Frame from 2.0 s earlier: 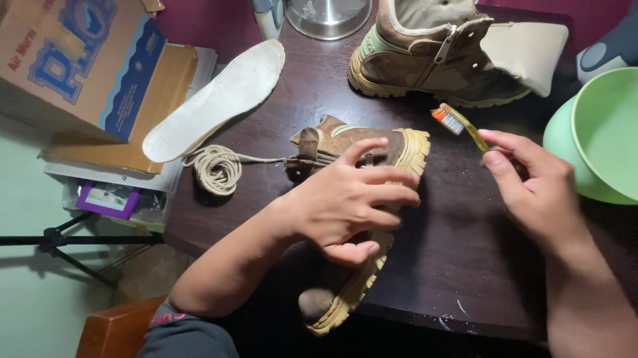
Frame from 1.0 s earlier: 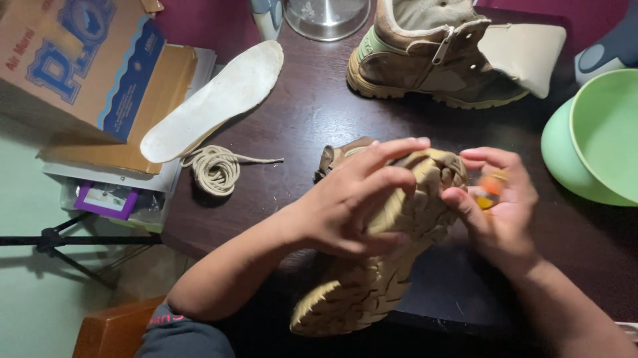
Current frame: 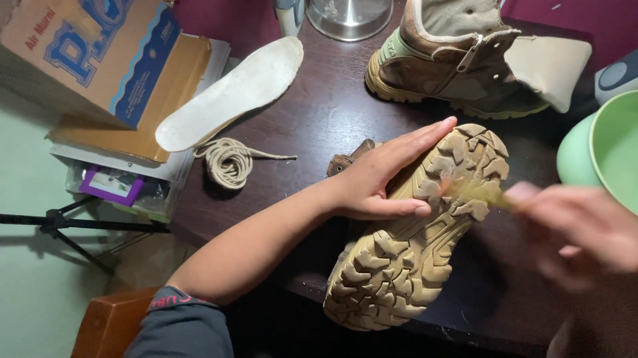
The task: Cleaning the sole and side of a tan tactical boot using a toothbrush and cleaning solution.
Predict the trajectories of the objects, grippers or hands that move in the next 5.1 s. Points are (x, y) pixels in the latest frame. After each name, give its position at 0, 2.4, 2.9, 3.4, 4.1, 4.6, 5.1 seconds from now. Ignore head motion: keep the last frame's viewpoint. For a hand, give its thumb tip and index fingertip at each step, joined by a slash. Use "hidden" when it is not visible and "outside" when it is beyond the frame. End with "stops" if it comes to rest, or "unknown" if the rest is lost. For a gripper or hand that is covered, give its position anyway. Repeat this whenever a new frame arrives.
tan and brown tactical boot: (414, 227) (429, 213) (430, 217) (421, 217) (420, 225) stops
yellow toothbrush with orange-tipped bristles: (503, 200) (564, 196) (516, 214) (519, 210) (546, 201) (532, 193) (536, 172)
left hand: (425, 210)/(447, 126) (430, 206)/(453, 140) (432, 209)/(455, 146) (425, 219)/(451, 139) (426, 223)/(451, 143) (422, 217)/(449, 139) (418, 217)/(447, 142)
right hand: (533, 214)/(523, 195) (577, 195)/(582, 204) (533, 219)/(535, 208) (532, 225)/(536, 211) (559, 206)/(552, 215) (576, 218)/(548, 194) (567, 210)/(546, 175)

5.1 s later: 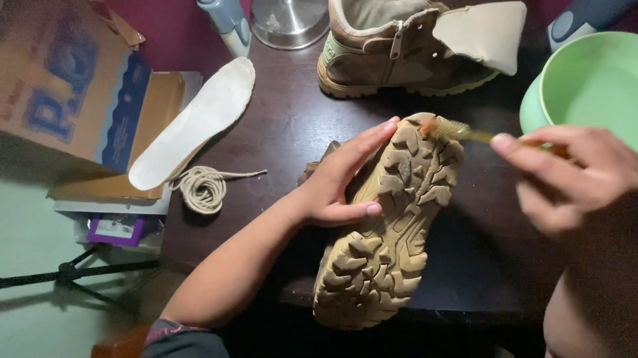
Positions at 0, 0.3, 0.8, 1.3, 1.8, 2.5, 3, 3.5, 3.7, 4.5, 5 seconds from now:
yellow toothbrush with orange-tipped bristles: (490, 139) (464, 145) (484, 126) (483, 130) (491, 133) (455, 183) (454, 197) (460, 185) (434, 225) (482, 177) (472, 160)
left hand: (379, 208)/(392, 129) (380, 207)/(392, 126) (379, 211)/(394, 127) (379, 211)/(391, 128) (379, 210)/(392, 129) (377, 207)/(391, 128) (376, 208)/(391, 129) (378, 208)/(390, 137) (378, 209)/(400, 154) (378, 212)/(376, 122) (379, 211)/(387, 132)
right hand: (529, 170)/(499, 141) (500, 165)/(468, 144) (504, 142)/(490, 127) (505, 148)/(490, 131) (514, 146)/(498, 135) (459, 199)/(456, 187) (489, 216)/(459, 205) (474, 212)/(461, 189) (471, 231)/(440, 229) (531, 216)/(500, 186) (518, 207)/(484, 170)

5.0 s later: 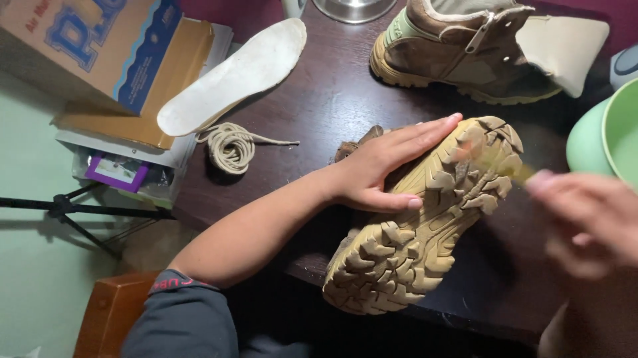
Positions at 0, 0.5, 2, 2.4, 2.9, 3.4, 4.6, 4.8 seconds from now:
yellow toothbrush with orange-tipped bristles: (522, 173) (504, 193) (506, 194) (523, 188) (496, 214) (446, 238) (425, 280) (500, 201)
left hand: (421, 203)/(451, 126) (425, 205)/(454, 125) (423, 192)/(456, 124) (417, 169)/(456, 125) stops
right hand: (558, 229)/(536, 186) (532, 200)/(517, 196) (527, 204)/(513, 198) (555, 207)/(537, 191) (539, 243)/(505, 218) (481, 256)/(452, 245) (455, 291)/(424, 278) (520, 221)/(510, 202)

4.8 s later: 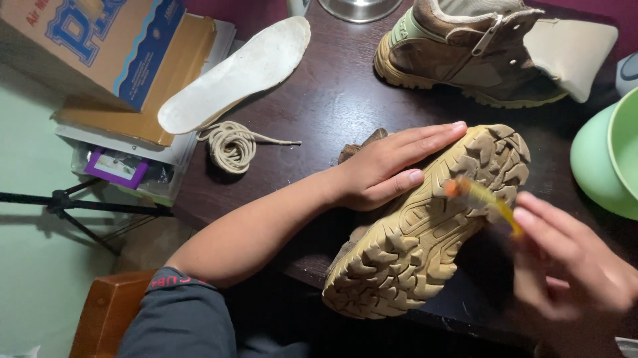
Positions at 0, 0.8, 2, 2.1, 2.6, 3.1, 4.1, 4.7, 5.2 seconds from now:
tan and brown tactical boot: (424, 219) (425, 199) (431, 188) stops
yellow toothbrush with orange-tipped bristles: (503, 210) (465, 223) (423, 276) (418, 297) (430, 284) (427, 274) (419, 285) (423, 293) (467, 231)
left hand: (422, 174)/(458, 132) (418, 183)/(459, 145) (418, 158)/(460, 132) stops
right hand: (523, 230)/(514, 211) (479, 234)/(471, 230) (450, 293)/(420, 273) (430, 310)/(401, 292) (447, 304)/(420, 279) (454, 289)/(422, 270) (438, 299)/(406, 279) (438, 307)/(409, 288) (497, 245)/(469, 236)

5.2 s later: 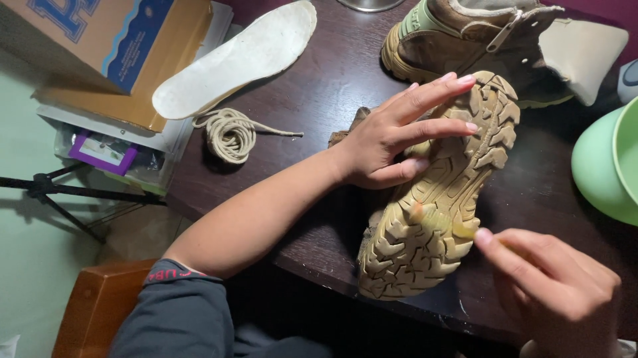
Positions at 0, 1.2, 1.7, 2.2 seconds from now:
yellow toothbrush with orange-tipped bristles: (475, 232) hidden hidden (566, 184)
left hand: (427, 158)/(471, 130) (429, 160)/(473, 131) (434, 160)/(476, 131) (432, 157)/(459, 92)

